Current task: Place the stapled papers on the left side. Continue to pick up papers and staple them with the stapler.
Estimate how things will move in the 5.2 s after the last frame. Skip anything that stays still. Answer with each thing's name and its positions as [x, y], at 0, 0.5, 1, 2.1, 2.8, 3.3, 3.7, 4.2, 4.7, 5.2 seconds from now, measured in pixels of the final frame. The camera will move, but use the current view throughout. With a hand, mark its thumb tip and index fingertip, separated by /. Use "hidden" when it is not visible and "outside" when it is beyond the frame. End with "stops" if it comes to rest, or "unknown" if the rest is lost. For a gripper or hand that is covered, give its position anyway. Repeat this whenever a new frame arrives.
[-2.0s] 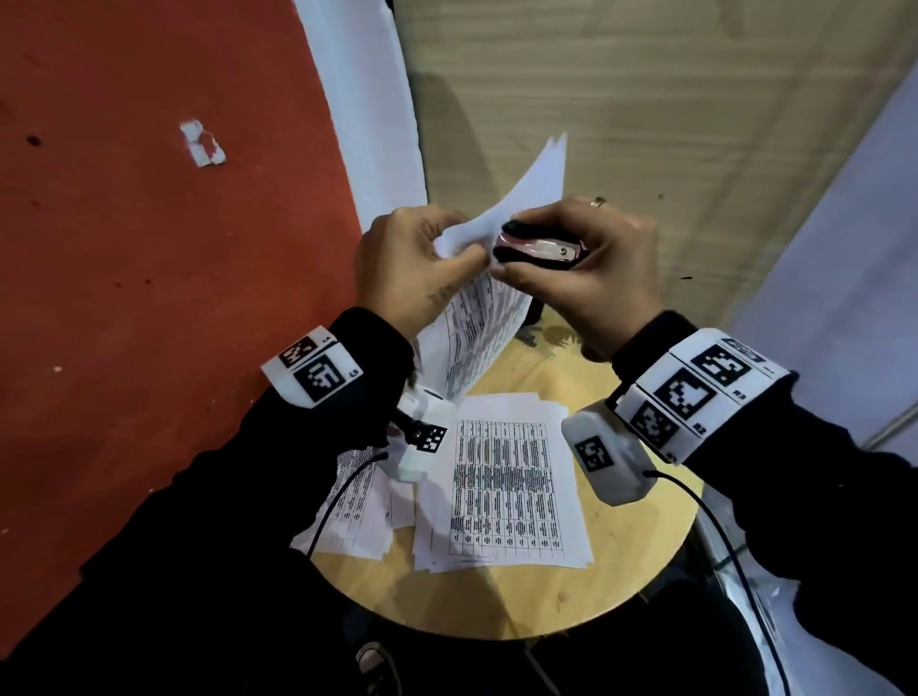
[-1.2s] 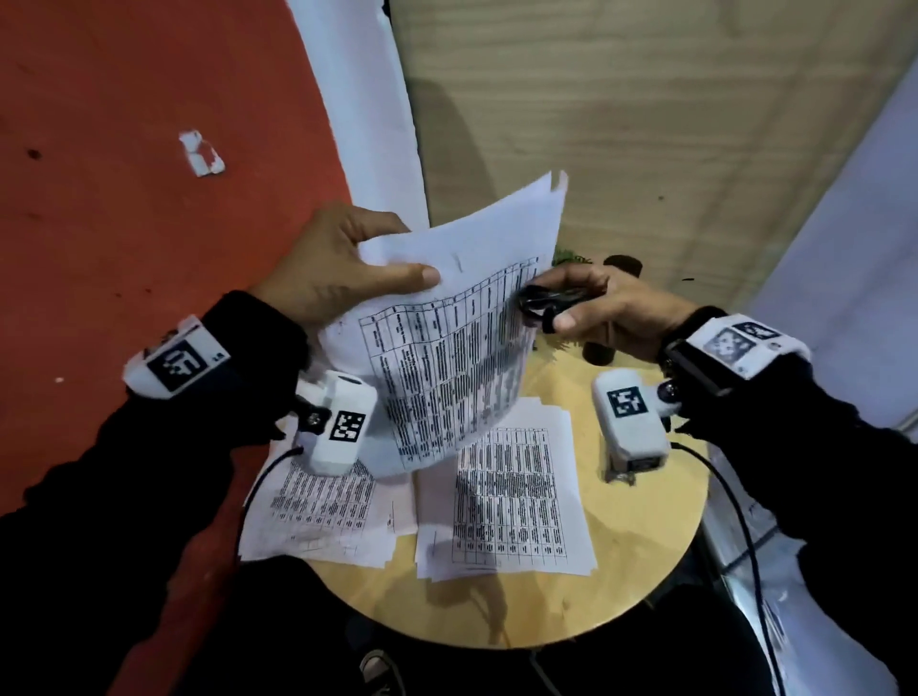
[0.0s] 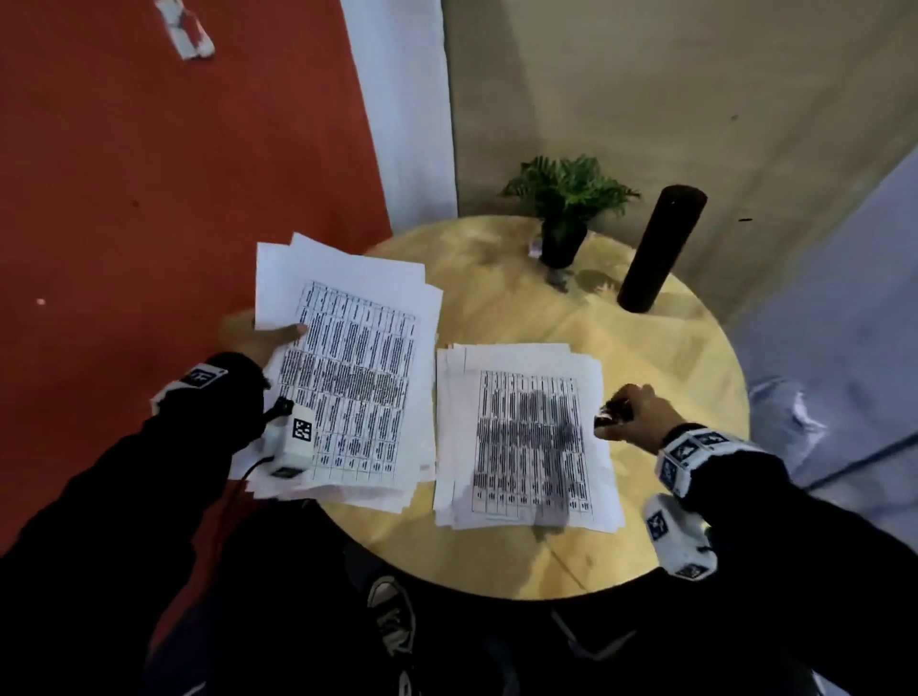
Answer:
small black stapler: [614, 413] [575, 454] [579, 458] [608, 347] [675, 246] [769, 243] [738, 196] [590, 195] [583, 207] [594, 215]
set of printed sheets: [349, 366] [365, 403] [359, 480] stops
set of printed sheets: [528, 438] [528, 438] [526, 432] [542, 337] [578, 280] [602, 279] [630, 299] [617, 388] [570, 394] [558, 405]
left hand: [305, 323]/[288, 319] [319, 374]/[274, 351] [492, 397]/[452, 370] [485, 353]/[479, 337] [471, 227]/[397, 157] [500, 211]/[481, 188] [540, 163]/[523, 163] [563, 108]/[500, 194] [546, 105]/[477, 204] [554, 107]/[499, 175]
right hand: [596, 433]/[615, 410] [571, 478]/[587, 451] [570, 476]/[587, 450] [596, 358]/[605, 340] [703, 286]/[662, 224] [827, 315]/[748, 200] [660, 229]/[721, 143] [580, 236]/[554, 149] [580, 223]/[555, 168] [588, 223]/[577, 199]

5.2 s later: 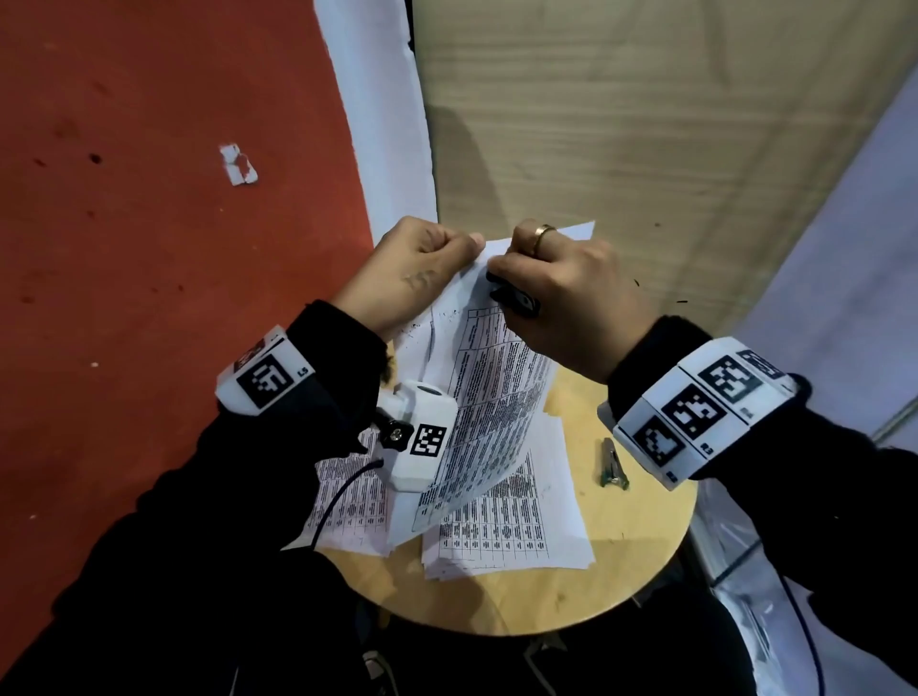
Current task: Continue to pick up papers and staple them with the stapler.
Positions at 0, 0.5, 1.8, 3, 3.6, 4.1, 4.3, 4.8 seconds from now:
small black stapler: [512, 293] [559, 246] [544, 265] [550, 266] [541, 276] [568, 283] [560, 281] [568, 291]
set of printed sheets: [476, 380] [463, 364] [500, 361] [509, 361] [502, 386] [502, 342] [507, 336] [521, 345]
left hand: [485, 236]/[453, 271] [468, 279]/[463, 279] [507, 300]/[494, 302] [511, 294]/[509, 301] [510, 295]/[492, 307] [514, 299]/[500, 305] [511, 300]/[506, 301] [517, 288]/[485, 307]
right hand: [509, 297]/[502, 284] [512, 258]/[532, 192] [501, 298]/[534, 257] [514, 308]/[541, 271] [489, 303]/[519, 263] [521, 311]/[529, 295] [518, 310]/[529, 279] [514, 302]/[555, 280]

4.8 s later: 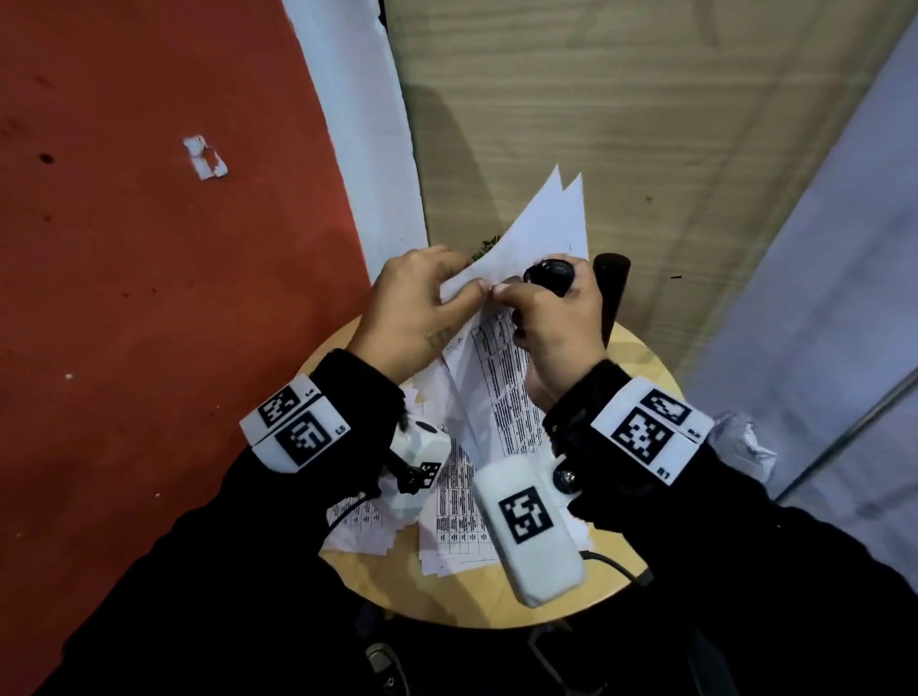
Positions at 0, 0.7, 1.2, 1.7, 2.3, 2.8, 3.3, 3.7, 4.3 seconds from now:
small black stapler: [549, 277] [539, 274] [581, 270] [530, 253] [499, 227] [513, 298] [510, 300] stops
set of printed sheets: [502, 337] [490, 350] [491, 348] [432, 348] [447, 339] [458, 406] [477, 430] [479, 435] [485, 421]
left hand: [492, 277]/[462, 299] [480, 283]/[456, 300] [460, 278]/[452, 293] [440, 276]/[419, 284] [449, 274]/[428, 285] [452, 293]/[445, 301] [495, 261]/[444, 309] [489, 262]/[452, 315] [489, 322]/[487, 303]
right hand: [493, 291]/[535, 266] [483, 294]/[520, 272] [529, 286]/[567, 271] [501, 266]/[519, 224] [481, 243]/[476, 199] [479, 332]/[490, 260] [510, 314]/[478, 275] [504, 307]/[483, 279] [491, 303]/[495, 288]

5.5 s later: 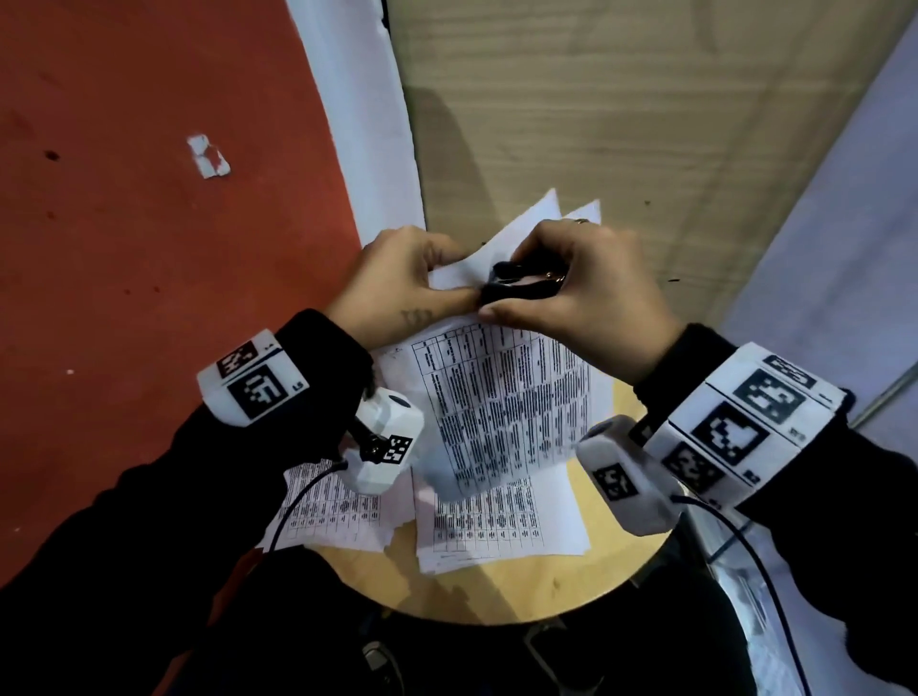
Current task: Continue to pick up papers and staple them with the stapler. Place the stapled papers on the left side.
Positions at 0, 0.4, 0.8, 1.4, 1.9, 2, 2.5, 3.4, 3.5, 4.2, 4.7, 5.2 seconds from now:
small black stapler: [522, 281] [572, 267] [554, 283] [544, 231] [564, 313] [556, 323] [544, 274] [522, 496] [522, 512] [519, 508] [516, 504] [541, 469]
set of printed sheets: [495, 366] [478, 364] [487, 363] [474, 358] [450, 361] [437, 356] [397, 335] [343, 422] [349, 420] [332, 490] stops
set of printed sheets: [496, 519] [496, 519] [496, 519] [496, 519] [496, 519] [496, 519] [496, 519] [496, 519] [496, 519] [496, 519] [519, 379] [509, 395]
left hand: [504, 286]/[477, 283] [498, 278]/[477, 281] [487, 272]/[462, 280] [485, 280]/[459, 287] [442, 269]/[418, 276] [434, 271]/[408, 281] [361, 256]/[349, 250] [284, 442]/[277, 430] [286, 442]/[281, 431] [413, 460]/[388, 428] [464, 426]/[443, 428] [454, 416]/[443, 417]
right hand: [474, 308]/[505, 275] [564, 211]/[558, 251] [534, 216]/[541, 256] [501, 276]/[516, 251] [557, 324]/[556, 311] [555, 336]/[546, 322] [493, 306]/[522, 272] [514, 503]/[519, 494] [520, 515]/[520, 506] [519, 502]/[525, 485] [522, 497]/[524, 482] [529, 469]/[545, 464]

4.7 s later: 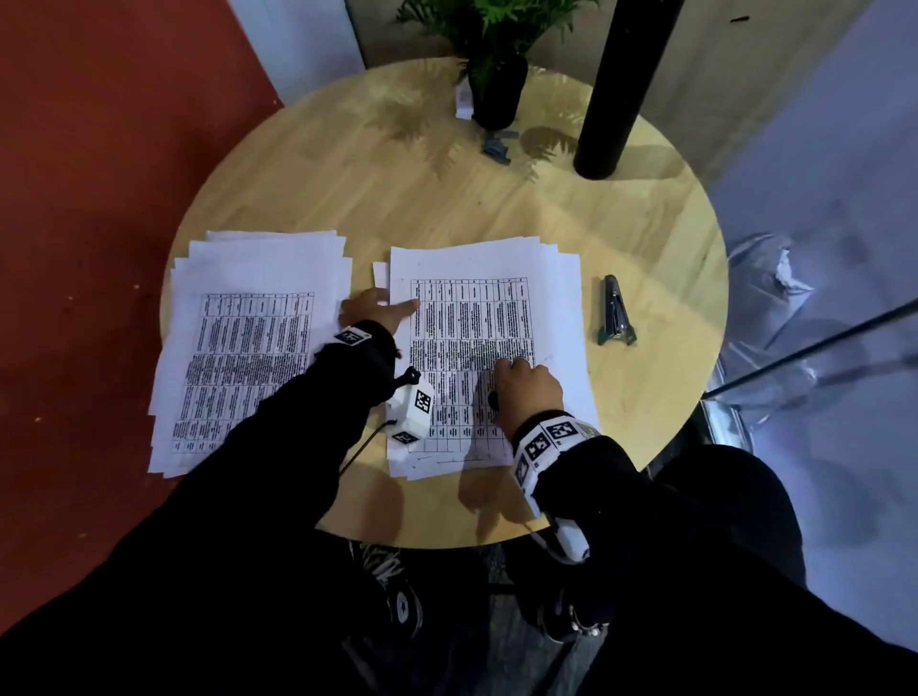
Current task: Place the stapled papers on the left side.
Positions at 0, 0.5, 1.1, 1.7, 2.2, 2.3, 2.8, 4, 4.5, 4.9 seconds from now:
small black stapler: [496, 397] [527, 357] [650, 162] [892, 108] outside outside hidden hidden hidden hidden
set of printed sheets: [473, 356] [473, 320] [463, 177] [489, 189] [455, 147] [429, 168] [407, 306] [431, 367] [434, 285] [416, 296]
left hand: [422, 297]/[396, 299] [404, 291]/[388, 292] [346, 209]/[328, 207] [366, 124]/outside unknown
right hand: [503, 389]/[505, 368] [512, 360]/[533, 348] [574, 169]/[627, 144] [711, 108]/[796, 42] outside unknown

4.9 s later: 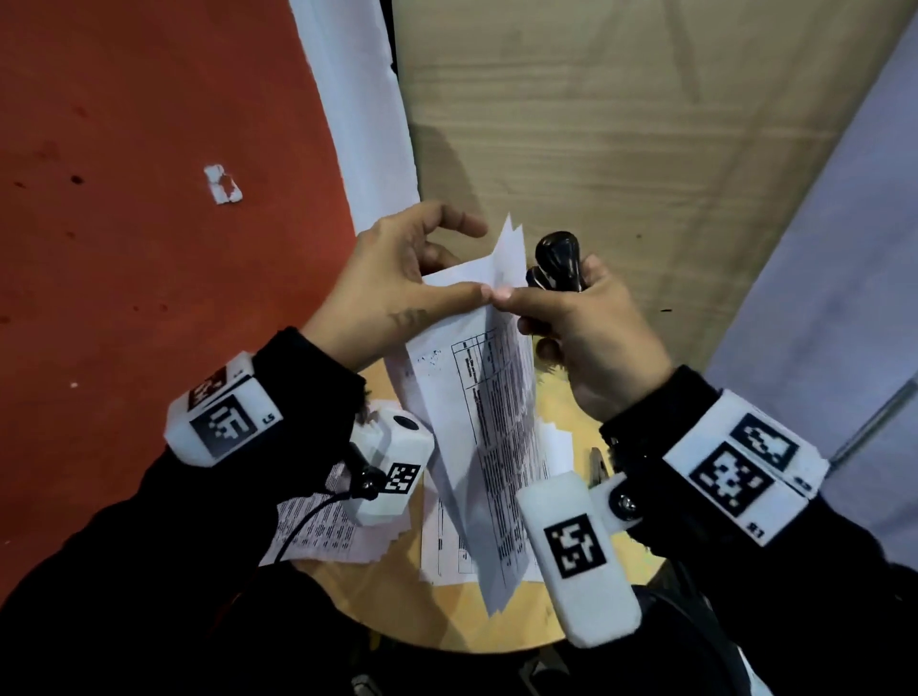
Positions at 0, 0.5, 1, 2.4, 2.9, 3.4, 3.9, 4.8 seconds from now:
small black stapler: [556, 263] [538, 258] [492, 284] [515, 251] [579, 252] [577, 270] [539, 302] [520, 315]
set of printed sheets: [480, 402] [483, 395] [498, 422] [457, 381] [458, 396] [475, 417] [468, 428] [496, 465]
left hand: [503, 286]/[490, 230] [494, 290]/[483, 255] [492, 280]/[476, 272] [446, 288]/[448, 268] [468, 309]/[453, 303] [473, 312]/[457, 304] [478, 324]/[457, 312] [516, 303]/[506, 310]
right hand: [494, 288]/[535, 261] [488, 295]/[525, 249] [468, 307]/[485, 239] [490, 270]/[485, 231] [522, 253]/[566, 226] [525, 259]/[563, 233] [496, 319]/[520, 261] [518, 326]/[484, 285]

